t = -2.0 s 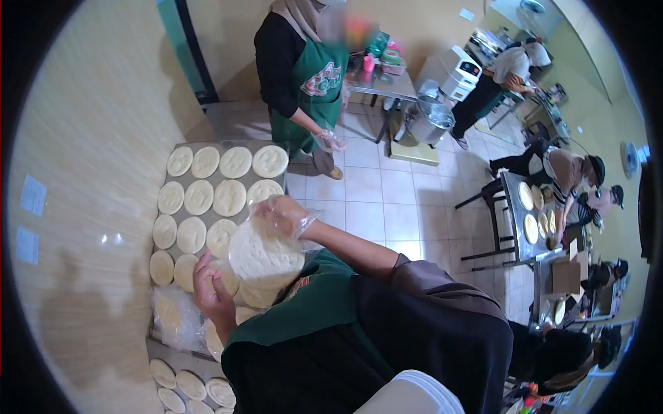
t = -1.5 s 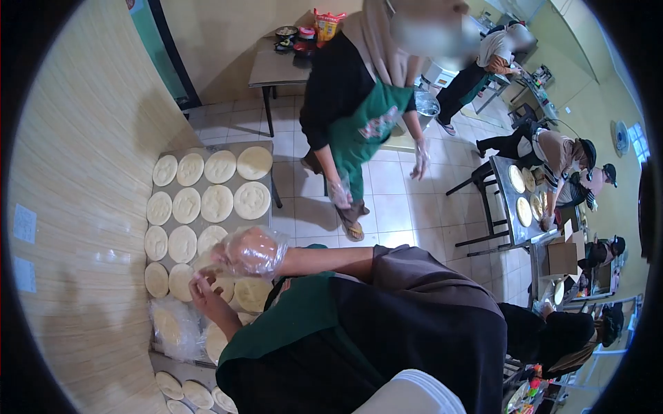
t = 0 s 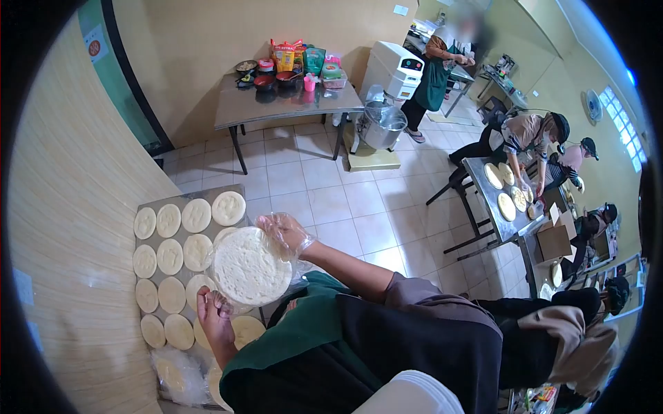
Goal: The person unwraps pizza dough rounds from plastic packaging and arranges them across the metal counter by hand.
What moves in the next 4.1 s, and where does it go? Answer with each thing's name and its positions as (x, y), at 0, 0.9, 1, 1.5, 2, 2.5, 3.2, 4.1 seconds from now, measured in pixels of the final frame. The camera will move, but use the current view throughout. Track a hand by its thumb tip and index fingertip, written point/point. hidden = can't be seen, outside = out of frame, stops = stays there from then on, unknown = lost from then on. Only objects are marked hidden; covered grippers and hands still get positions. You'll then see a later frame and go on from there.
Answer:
pizza dough round: (252, 266) (257, 265) (256, 267) (234, 307) (211, 303) (218, 324) (246, 222) (218, 308)
clear plastic bag: (249, 269) (252, 266) (251, 269) (230, 305) (210, 306) (211, 321) (212, 367) outside
left hand: (209, 295)/(207, 287) (217, 298)/(220, 296) (212, 301)/(215, 301) (202, 310)/(205, 317) (216, 310)/(216, 314) (191, 339)/(190, 330) (183, 377)/(186, 366) outside
right hand: (260, 218)/(262, 233) (261, 217)/(261, 229) (258, 221)/(258, 233) (235, 269)/(242, 273) (216, 308)/(202, 284) (217, 322)/(203, 298) (243, 225)/(246, 220) (223, 342)/(227, 337)

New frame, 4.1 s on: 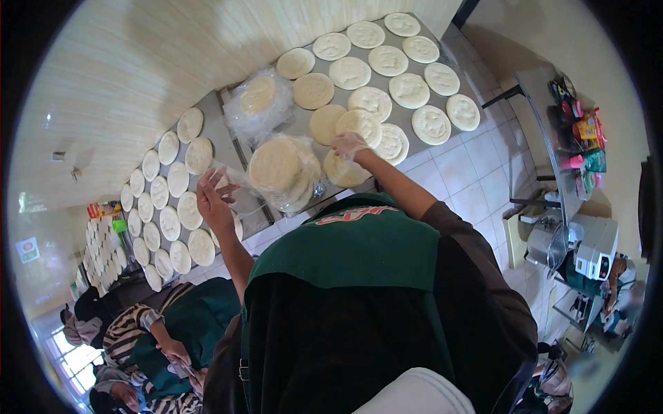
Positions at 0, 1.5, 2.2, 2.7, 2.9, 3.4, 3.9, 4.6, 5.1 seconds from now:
pizza dough round: (359, 128) hidden (381, 131) stops
pizza dough round: (276, 166) (359, 129) (499, 179) (524, 167) (521, 167) (515, 177) (504, 190) (497, 187) (501, 192)
clear plastic bag: (279, 166) (356, 132) (501, 185) (521, 167) (518, 168) (519, 180) (514, 186) (508, 172) (512, 184)
left hand: (202, 180)/(213, 170) (332, 135)/(343, 122) (471, 164)/(480, 141) (456, 131)/(466, 127) (462, 133)/(469, 134) (476, 126)/(473, 129) (490, 127)/(488, 130) (472, 94)/(473, 92) (500, 136)/(505, 129)
right hand: (329, 146)/(334, 148) (344, 189)/(341, 181) (518, 166)/(516, 155) (542, 180)/(539, 175) (535, 184)/(534, 178) (545, 205)/(531, 190) (531, 164)/(508, 165) (540, 180)/(522, 181) (546, 174)/(522, 184)

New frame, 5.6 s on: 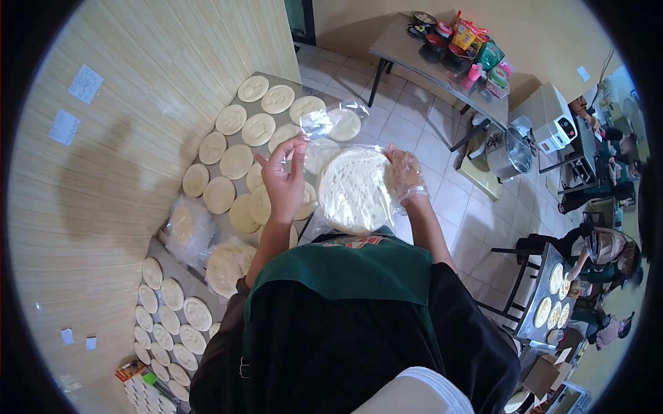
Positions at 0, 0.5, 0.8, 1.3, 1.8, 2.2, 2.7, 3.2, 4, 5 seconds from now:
pizza dough round: (356, 189) (356, 172) (362, 172) (375, 170) (385, 169) (393, 166) (338, 184) (326, 184) (314, 194) (236, 220)
clear plastic bag: (348, 178) (347, 167) (354, 170) (364, 171) (376, 168) (381, 165) (344, 184) (328, 184) (312, 193) (241, 336)
left hand: (305, 148)/(308, 144) (314, 152)/(310, 154) (326, 163)/(320, 164) (329, 177)/(320, 179) (328, 179)/(321, 183) (315, 176)/(310, 176) (328, 171)/(323, 179) (313, 170)/(308, 176) (276, 175)/(292, 183) (208, 344)/(206, 341)
right hand: (390, 145)/(380, 161) (390, 141)/(379, 154) (400, 139)/(387, 153) (414, 132)/(406, 148) (422, 132)/(413, 150) (429, 127)/(419, 142) (374, 159)/(376, 157) (329, 179)/(331, 162) (326, 192)/(325, 183) (234, 259)/(241, 249)

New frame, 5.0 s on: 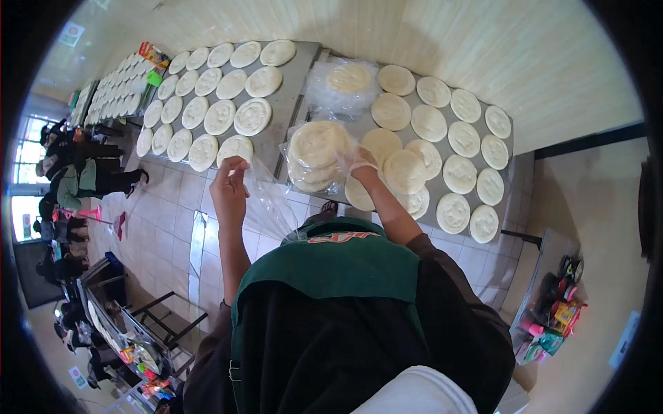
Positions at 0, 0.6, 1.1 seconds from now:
clear plastic bag: (269, 205) (307, 183) (391, 215)
pizza dough round in clear plastic bag: (320, 145) (340, 113) (462, 182)
left hand: (242, 166)/(244, 162) (325, 120)/(323, 137) (439, 168)/(423, 178)
right hand: (339, 154)/(350, 157) (333, 163)/(332, 149) (492, 201)/(489, 192)

